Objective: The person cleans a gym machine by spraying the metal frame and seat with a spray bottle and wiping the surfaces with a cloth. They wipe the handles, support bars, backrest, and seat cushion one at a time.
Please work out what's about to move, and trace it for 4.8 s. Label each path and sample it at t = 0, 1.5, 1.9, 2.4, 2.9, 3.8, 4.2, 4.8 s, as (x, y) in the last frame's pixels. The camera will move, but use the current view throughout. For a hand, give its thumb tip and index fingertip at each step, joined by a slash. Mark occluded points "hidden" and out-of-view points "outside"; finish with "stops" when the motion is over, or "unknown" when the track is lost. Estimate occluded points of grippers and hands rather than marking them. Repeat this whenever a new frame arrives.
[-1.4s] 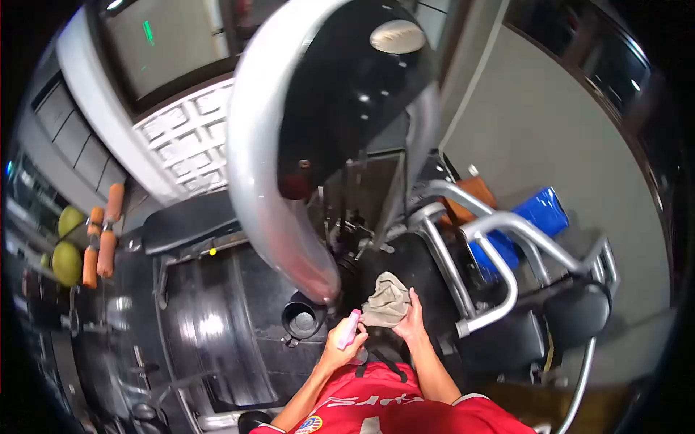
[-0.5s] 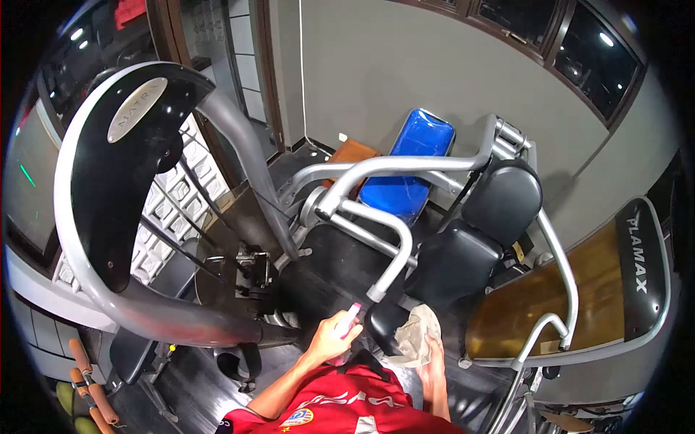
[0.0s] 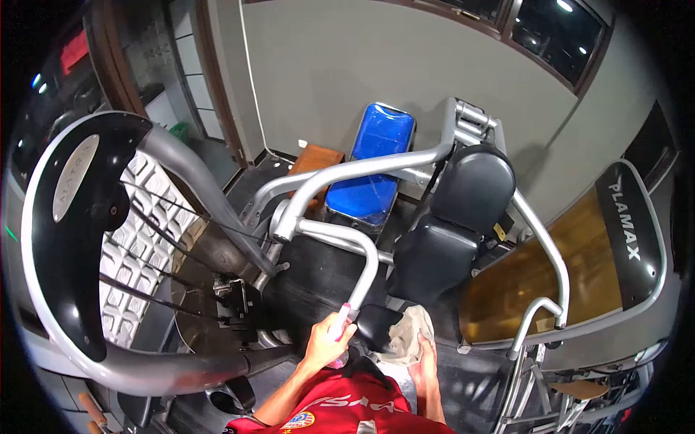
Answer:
pink spray bottle: (339, 331) (294, 292) (293, 293) (294, 295) (296, 294) (292, 295) (292, 296) (284, 291)
beige cleaning cloth: (408, 335) (362, 273) (335, 313) (367, 278) (356, 305) (364, 314) (357, 235) (377, 278)
left hand: (356, 327)/(350, 324) (305, 289)/(305, 280) (306, 292)/(304, 286) (308, 295)/(306, 287) (309, 293)/(307, 285) (305, 291)/(302, 285) (304, 292)/(303, 285) (296, 287)/(295, 278)
right hand: (420, 335)/(419, 323) (343, 305)/(341, 293) (363, 321)/(352, 300) (381, 293)/(380, 272) (360, 326)/(358, 297) (368, 311)/(363, 304) (370, 257)/(362, 230) (376, 284)/(386, 269)

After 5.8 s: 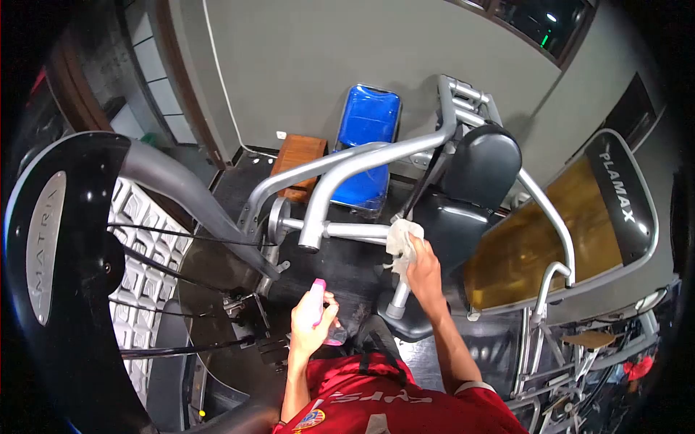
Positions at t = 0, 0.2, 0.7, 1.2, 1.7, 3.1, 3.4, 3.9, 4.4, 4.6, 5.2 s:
pink spray bottle: (324, 314) (321, 311) (332, 314) (328, 314) (328, 316) (301, 319) (303, 317) (303, 318) (306, 318) (311, 317) (326, 319)
beige cleaning cloth: (402, 244) (405, 277) (420, 293) (394, 287) (429, 291) (356, 249) (321, 257) (389, 227) (348, 230) (400, 247) (422, 295)
left hand: (335, 306)/(331, 297) (332, 303)/(326, 295) (345, 308)/(340, 299) (338, 304)/(334, 295) (339, 307)/(333, 298) (308, 307)/(302, 296) (309, 307)/(303, 298) (312, 307)/(304, 295) (316, 306)/(309, 295) (320, 307)/(313, 297) (336, 309)/(332, 300)
right hand: (417, 261)/(411, 235) (408, 299)/(405, 273) (424, 289)/(417, 281) (405, 276)/(390, 280) (432, 290)/(429, 290) (370, 236)/(356, 235) (321, 248)/(316, 255) (382, 253)/(385, 231) (364, 245)/(356, 226) (418, 268)/(408, 240) (437, 301)/(441, 277)

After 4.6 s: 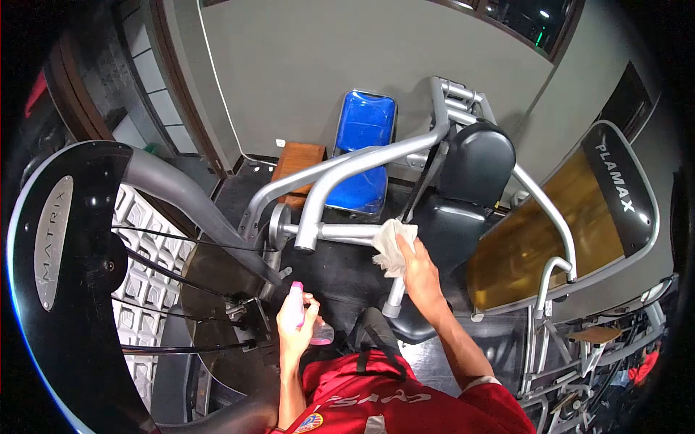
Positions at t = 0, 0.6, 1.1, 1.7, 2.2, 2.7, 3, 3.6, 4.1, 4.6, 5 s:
pink spray bottle: (306, 315) (321, 317) (322, 319) (333, 322) (329, 326) (334, 330) (329, 328) (318, 323) (310, 307) (308, 277) (285, 252)
beige cleaning cloth: (393, 245) (417, 293) (403, 245) (399, 292) (383, 299) (386, 319) (380, 313) (399, 319) (422, 289) (392, 248) (356, 207)
left hand: (315, 305)/(308, 295) (331, 307)/(327, 298) (332, 309)/(328, 299) (344, 314)/(340, 305) (340, 317)/(336, 308) (345, 320)/(340, 311) (339, 320)/(335, 311) (331, 313)/(319, 300) (318, 286)/(312, 283) (315, 254)/(310, 251) (295, 228)/(288, 217)
right hand: (412, 266)/(400, 238) (433, 298)/(435, 274) (403, 264)/(416, 236) (410, 304)/(410, 276) (387, 319)/(374, 305) (393, 314)/(382, 309) (393, 304)/(381, 301) (407, 312)/(398, 311) (435, 284)/(430, 287) (403, 244)/(393, 242) (350, 224)/(358, 202)

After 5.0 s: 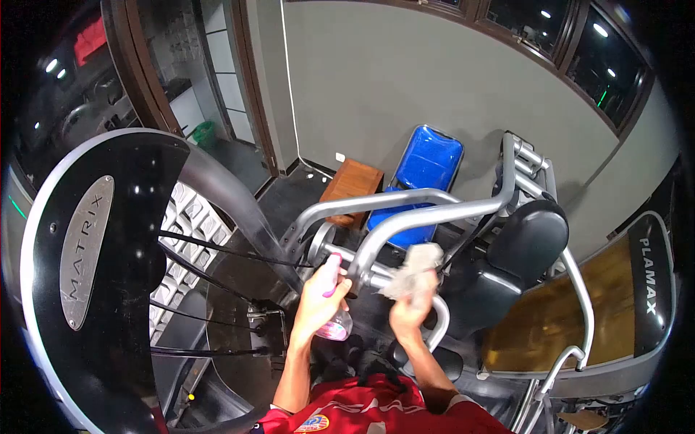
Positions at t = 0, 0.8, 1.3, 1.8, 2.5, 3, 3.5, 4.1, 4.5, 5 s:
pink spray bottle: (332, 301) (305, 279) (302, 284) (296, 282) (296, 281) (302, 282) (305, 285) (293, 283) (287, 280) (284, 279)
beige cleaning cloth: (414, 273) (360, 268) (367, 272) (354, 265) (393, 232) (383, 239) (383, 283) (348, 275) (379, 231) (345, 282)
left hand: (349, 280)/(344, 266) (318, 264)/(314, 248) (315, 265)/(314, 248) (309, 264)/(304, 241) (311, 266)/(306, 243) (317, 271)/(314, 249) (320, 271)/(318, 255) (307, 268)/(302, 244) (299, 265)/(293, 247) (294, 265)/(289, 247)
right hand: (403, 287)/(417, 269) (363, 281)/(347, 277) (366, 283)/(346, 280) (372, 271)/(356, 265) (395, 222)/(390, 212) (398, 257)/(383, 240) (387, 267)/(384, 257) (339, 274)/(338, 271) (381, 223)/(377, 218) (346, 277)/(340, 277)

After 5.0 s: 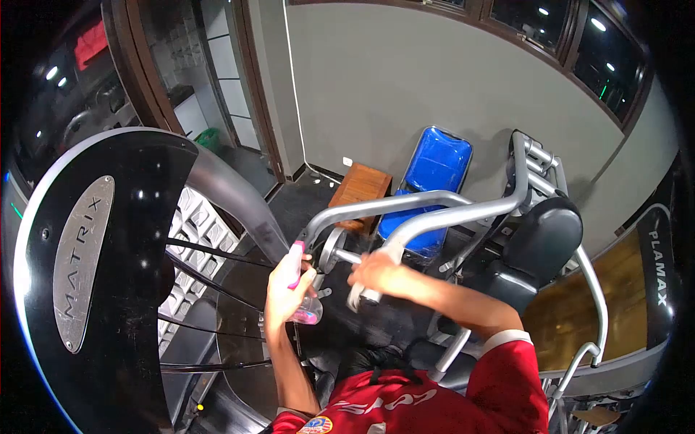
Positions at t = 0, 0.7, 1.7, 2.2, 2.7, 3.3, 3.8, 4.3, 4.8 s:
pink spray bottle: (302, 288) (331, 288) (340, 296) (329, 294) (325, 289) (324, 291) (327, 291) (333, 293) (331, 295)
beige cleaning cloth: (364, 289) (364, 283) (408, 239) (449, 213) (427, 239) (415, 254) (444, 266) (438, 291) (427, 292)
left hand: (313, 272)/(307, 253) (342, 272)/(338, 252) (356, 280)/(351, 263) (344, 276)/(338, 252) (339, 273)/(330, 246) (338, 274)/(331, 248) (341, 276)/(334, 252) (347, 281)/(339, 252) (343, 280)/(333, 251)
right hand: (365, 284)/(358, 284) (373, 276)/(361, 274) (405, 257)/(392, 244) (453, 219)/(460, 210) (425, 235)/(425, 236) (423, 260)/(420, 239) (465, 268)/(463, 251) (460, 294)/(461, 287) (425, 311)/(437, 286)

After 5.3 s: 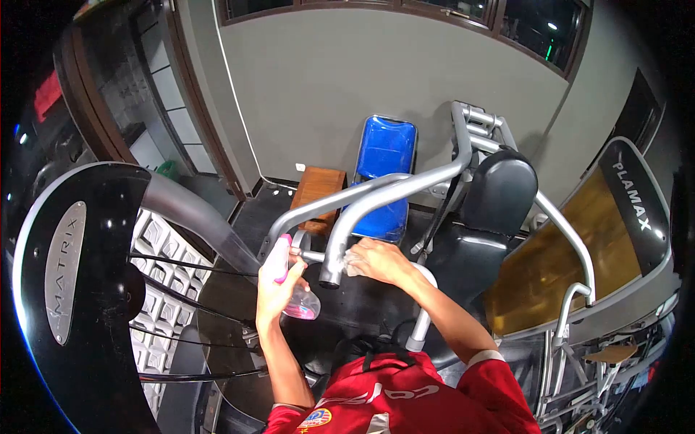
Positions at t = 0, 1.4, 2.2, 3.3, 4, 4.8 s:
pink spray bottle: (293, 282) (282, 280) (290, 281) (323, 289) (353, 297) (360, 300)
beige cleaning cloth: (354, 264) (349, 262) (434, 289) (396, 207) (431, 169) (432, 169)
left hand: (302, 264)/(292, 241) (289, 262)/(279, 240) (299, 264)/(286, 241) (335, 276)/(329, 260) (366, 290)/(364, 276) (374, 294)/(373, 281)
right hand: (355, 264)/(357, 254) (347, 273)/(350, 252) (443, 287)/(441, 281) (398, 210)/(402, 193) (439, 180)/(435, 167) (430, 185)/(435, 164)

